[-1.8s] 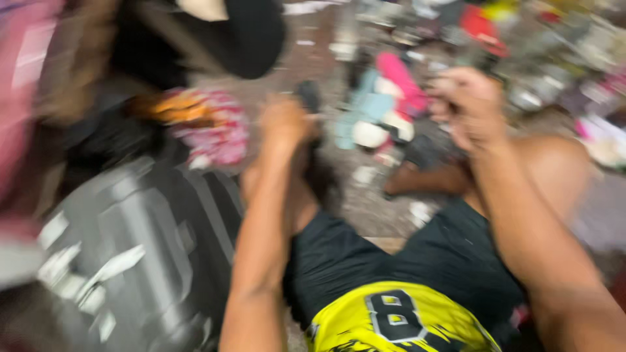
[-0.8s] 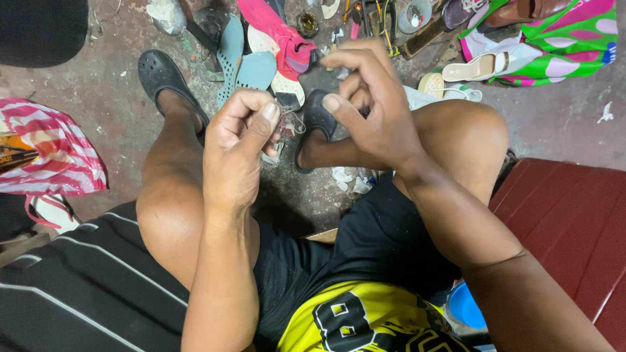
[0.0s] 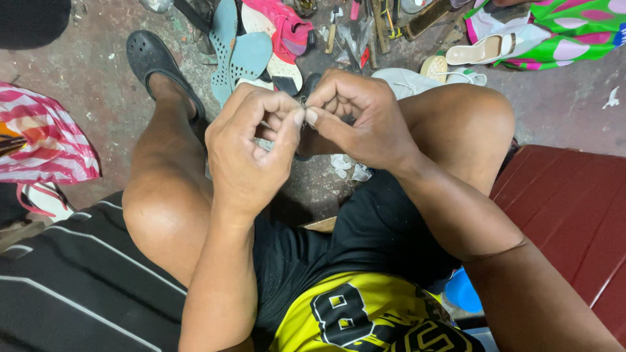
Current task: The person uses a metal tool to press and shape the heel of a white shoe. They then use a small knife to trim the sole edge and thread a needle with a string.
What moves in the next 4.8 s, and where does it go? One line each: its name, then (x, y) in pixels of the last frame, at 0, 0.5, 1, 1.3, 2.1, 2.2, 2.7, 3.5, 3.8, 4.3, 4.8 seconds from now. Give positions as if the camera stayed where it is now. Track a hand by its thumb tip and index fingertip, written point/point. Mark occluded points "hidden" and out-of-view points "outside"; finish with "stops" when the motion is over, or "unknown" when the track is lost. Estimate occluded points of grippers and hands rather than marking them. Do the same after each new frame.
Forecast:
thin tangled string: (303, 110) (309, 126) (294, 118) (304, 115) (305, 120) (305, 121) (310, 124) (309, 121) (310, 117) (312, 115) (307, 120)
left hand: (296, 114)/(290, 109) (298, 123)/(294, 124) (278, 107)/(277, 116) (285, 116)/(278, 118) (294, 115)/(289, 117) (297, 116)/(291, 116) (298, 118)/(296, 119) (290, 112)/(287, 108) (305, 125)/(301, 115) (306, 119)/(299, 115) (301, 123)/(295, 109)
right hand: (309, 115)/(313, 114) (315, 118)/(315, 118) (311, 123)/(310, 115) (321, 106)/(314, 94) (315, 114)/(316, 107) (313, 112)/(314, 106) (320, 117)/(326, 116) (318, 120)/(323, 115) (323, 119)/(325, 112) (320, 122)/(324, 113) (316, 124)/(319, 117)

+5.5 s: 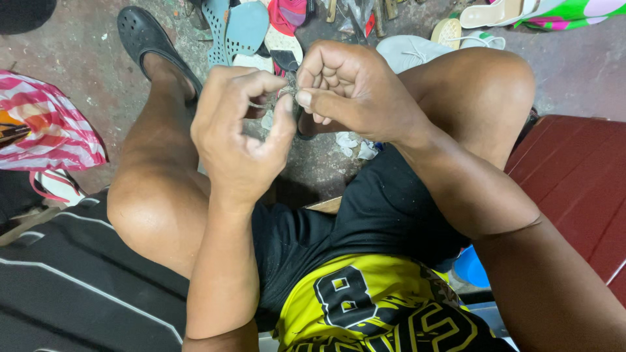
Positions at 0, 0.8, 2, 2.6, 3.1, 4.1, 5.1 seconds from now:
thin tangled string: (290, 92) (291, 93) (294, 91) (297, 99) (296, 99) (296, 86) (302, 75)
left hand: (284, 94)/(274, 87) (285, 93)/(280, 90) (285, 89)/(275, 88) (291, 95)/(280, 92) (283, 100)/(279, 100) (276, 85)/(270, 85) (249, 90)/(244, 51)
right hand: (302, 101)/(307, 96) (300, 93)/(305, 86) (300, 85)/(298, 81) (306, 92)/(307, 85) (305, 91)/(307, 81) (314, 85)/(315, 83) (330, 78)/(315, 64)

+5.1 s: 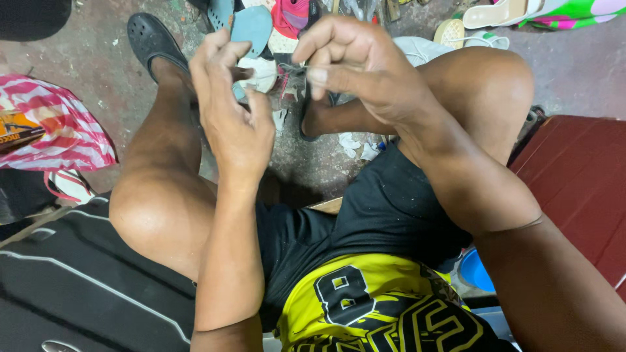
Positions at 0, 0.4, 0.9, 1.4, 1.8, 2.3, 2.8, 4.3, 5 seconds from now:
thin tangled string: (291, 70) (304, 96) (296, 87) (297, 83) (270, 96) (241, 84) (357, 96) (312, 100) (285, 102)
left hand: (242, 86)/(235, 48) (255, 76)/(259, 77) (281, 88)/(283, 53) (174, 57)/(187, 56) (120, 59)/(143, 72) (77, 84)/(44, 67) (230, 111)/(225, 90) (202, 85)/(191, 85) (273, 113)/(259, 85)
right hand: (316, 73)/(303, 60) (327, 57)/(310, 51) (309, 62)/(300, 56) (321, 84)/(324, 81) (458, 14)/(425, 52) (388, 65)/(404, 70) (386, 38)/(378, 50) (334, 105)/(336, 105) (296, 111)/(300, 97)

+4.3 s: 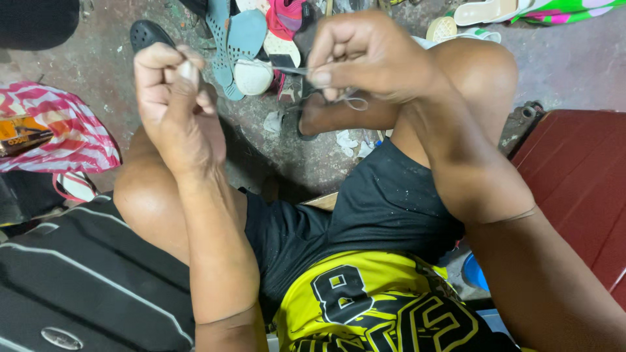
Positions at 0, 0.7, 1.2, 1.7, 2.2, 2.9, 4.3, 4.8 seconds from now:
thin tangled string: (293, 74) (269, 78) (263, 89) (266, 79) (259, 84) (290, 81) (333, 107) (315, 89)
left hand: (189, 61)/(178, 61) (258, 89)/(243, 61) (248, 88)/(234, 68) (218, 81)/(208, 71) (184, 72)/(173, 69) (222, 70)/(223, 55) (266, 128)/(259, 71) (295, 98)/(298, 86)
right hand: (314, 76)/(316, 78) (280, 87)/(284, 73) (269, 89)/(274, 83) (305, 73)/(298, 80) (296, 88)/(296, 91) (326, 65)/(330, 81) (375, 50)/(325, 33) (373, 22)/(388, 58)

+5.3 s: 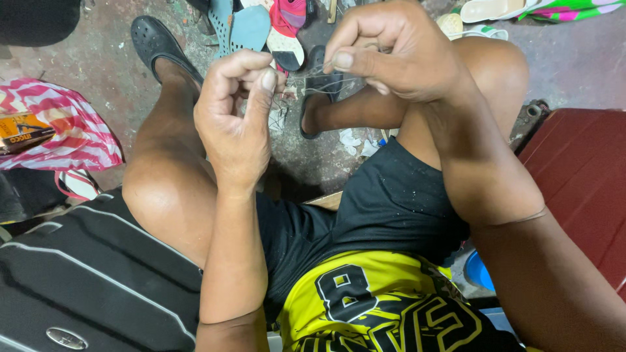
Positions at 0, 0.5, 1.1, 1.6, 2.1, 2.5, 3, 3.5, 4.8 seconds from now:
thin tangled string: (308, 86) (320, 88) (299, 87) (293, 88) (282, 84) (187, 100) (215, 210) hidden hidden
left hand: (271, 74)/(265, 62) (308, 93)/(309, 78) (294, 86)/(289, 84) (276, 81)/(278, 93) (230, 71)/(236, 81) outside/(18, 188) outside outside (250, 278)/(261, 256)
right hand: (338, 59)/(331, 66) (329, 62)/(321, 70) (323, 71)/(311, 51) (312, 99)/(310, 97) (333, 87)/(325, 96) (360, 20)/(365, 25) outside outside/(610, 121) (453, 169)/(457, 148)

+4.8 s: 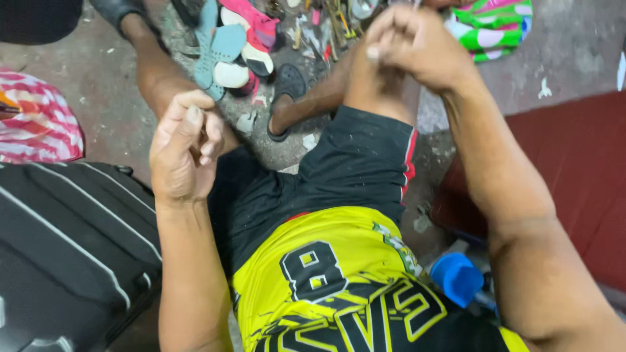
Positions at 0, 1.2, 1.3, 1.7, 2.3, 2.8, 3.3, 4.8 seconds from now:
thin tangled string: hidden (247, 95) (249, 94) (252, 98) (261, 80) (241, 86) (211, 89) (216, 73)
left hand: (199, 113)/(212, 104) (79, 149)/(90, 148) (66, 154)/(76, 151) (146, 137)/(149, 134) (220, 108)/(234, 109) (190, 101)/(201, 105) (178, 81)/(195, 90) (204, 74)/(207, 76)
right hand: (370, 55)/(371, 36) (349, 36)/(342, 39) (358, 28)/(349, 30) outside outside/(343, 2) (325, 12)/(324, 16) (249, 83)/(244, 70) (286, 42)/(290, 28)

